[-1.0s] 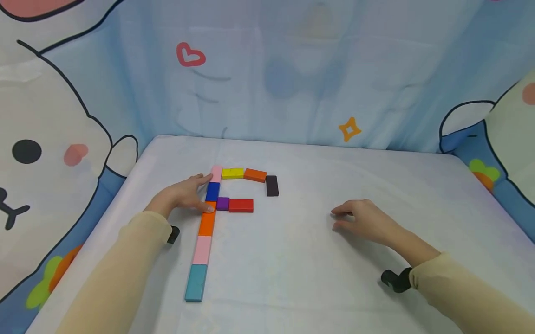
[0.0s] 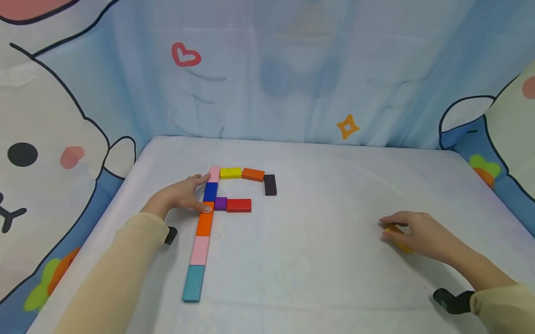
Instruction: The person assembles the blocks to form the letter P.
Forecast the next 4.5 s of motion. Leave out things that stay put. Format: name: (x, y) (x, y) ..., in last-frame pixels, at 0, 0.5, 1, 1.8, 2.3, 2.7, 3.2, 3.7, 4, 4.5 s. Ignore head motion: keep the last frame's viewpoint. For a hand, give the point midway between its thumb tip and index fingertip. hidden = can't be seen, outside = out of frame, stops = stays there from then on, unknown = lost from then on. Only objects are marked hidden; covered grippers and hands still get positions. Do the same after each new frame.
golden yellow rectangular block: (399, 238) (413, 248) (417, 249) (391, 238) (356, 224) (331, 216) (303, 210) (285, 206) (277, 206) (269, 205)
right hand: (390, 228) (415, 241) (431, 247) (406, 236) (370, 223) (347, 214) (321, 209) (304, 207) (296, 207) (289, 208)

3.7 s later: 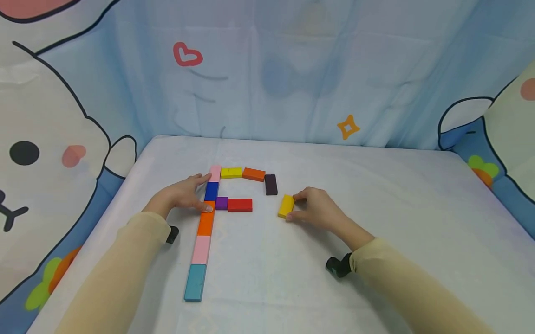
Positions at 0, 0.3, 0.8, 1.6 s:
golden yellow rectangular block: (286, 206) (278, 206) (270, 204) hidden
right hand: (305, 207) (297, 207) (290, 208) unknown

